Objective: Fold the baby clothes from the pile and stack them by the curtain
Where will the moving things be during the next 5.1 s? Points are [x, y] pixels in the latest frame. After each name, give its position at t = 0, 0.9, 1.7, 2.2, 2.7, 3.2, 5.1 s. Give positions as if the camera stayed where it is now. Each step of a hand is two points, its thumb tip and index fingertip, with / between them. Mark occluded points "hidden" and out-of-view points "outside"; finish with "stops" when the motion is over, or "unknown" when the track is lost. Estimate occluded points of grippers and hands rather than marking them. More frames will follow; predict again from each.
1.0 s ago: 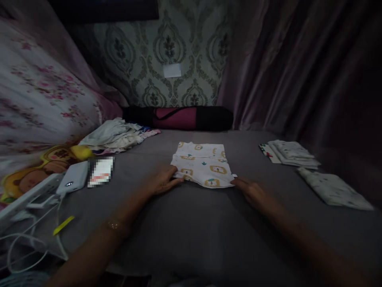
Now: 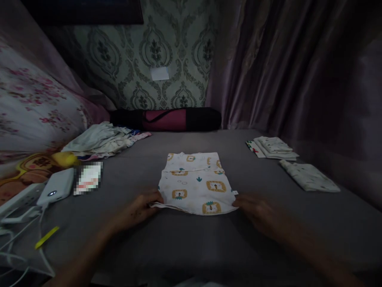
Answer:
white lion-print baby garment: [195, 184] [195, 164] stops
left hand: [158, 206]/[162, 207] [172, 152]/[172, 153] [163, 154]/[160, 155] [167, 172]/[165, 175] [165, 173]/[161, 177] [179, 162]/[181, 157] [174, 162]/[169, 157]
right hand: [246, 208]/[231, 207] [223, 153]/[218, 152] [224, 152]/[224, 155] unknown

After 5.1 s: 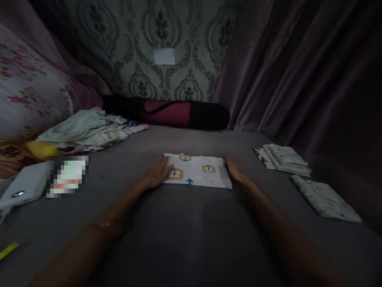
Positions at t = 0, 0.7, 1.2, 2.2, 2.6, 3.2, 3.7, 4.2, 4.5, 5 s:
left hand: [172, 165]/[167, 157] [167, 174]/[164, 165] [166, 175]/[164, 165] [165, 174]/[164, 166] [161, 171]/[164, 166] [155, 168]/[161, 164] [152, 165]/[156, 161] [168, 173]/[169, 164] [180, 167]/[182, 160] [196, 164]/[193, 159]
right hand: [225, 158]/[223, 153] [208, 167]/[210, 158] [196, 165]/[198, 156] unknown

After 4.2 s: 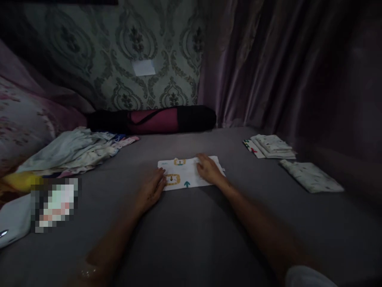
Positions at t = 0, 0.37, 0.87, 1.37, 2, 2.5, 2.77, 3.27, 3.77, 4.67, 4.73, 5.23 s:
white lion-print baby garment: [190, 172] [194, 172] [193, 172] [193, 173] [194, 170] [182, 174] [178, 175] [172, 175] stops
left hand: [164, 181]/[164, 171] [175, 172]/[177, 166] [191, 167]/[188, 162] [193, 168]/[188, 162] [198, 171]/[193, 163] [190, 176]/[188, 162] [167, 173]/[169, 170] [157, 169]/[161, 181] [163, 172]/[158, 184] [160, 173]/[157, 173] [159, 172]/[157, 173] [152, 172]/[153, 173]
right hand: [199, 163]/[197, 155] [218, 159]/[220, 165] [211, 161]/[214, 166] unknown

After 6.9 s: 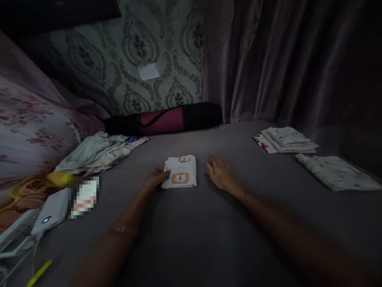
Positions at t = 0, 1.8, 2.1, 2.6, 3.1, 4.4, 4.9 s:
white lion-print baby garment: [180, 171] [168, 159] [183, 165] [193, 169] stops
left hand: [169, 172]/[164, 177] [171, 146]/[169, 143] [190, 154]/[186, 153] [190, 146]/[191, 150] [210, 163]/[204, 156] unknown
right hand: [208, 165]/[209, 159] [211, 169]/[212, 163] [211, 169]/[212, 164] [213, 169]/[211, 164] [216, 167]/[214, 162] [210, 167]/[211, 168] [204, 164]/[207, 168]

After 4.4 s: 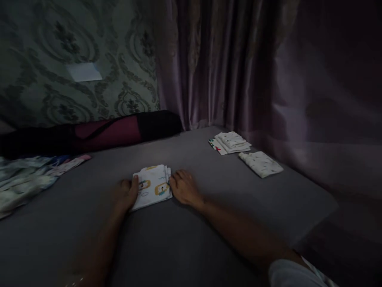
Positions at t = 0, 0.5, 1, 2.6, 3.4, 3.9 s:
white lion-print baby garment: [152, 186] [151, 187] [158, 188] [268, 158] [265, 159] [262, 161]
right hand: [170, 179]/[172, 179] [163, 177]/[169, 180] [172, 180]/[167, 173] [270, 154]/[265, 151] unknown

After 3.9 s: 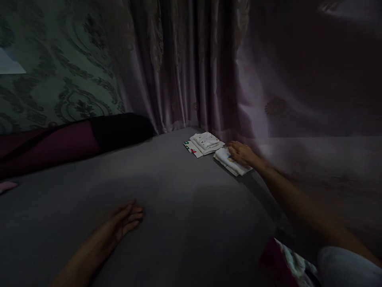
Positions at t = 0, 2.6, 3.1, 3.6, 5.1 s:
plain off-white baby garment: hidden outside outside outside [70, 206]

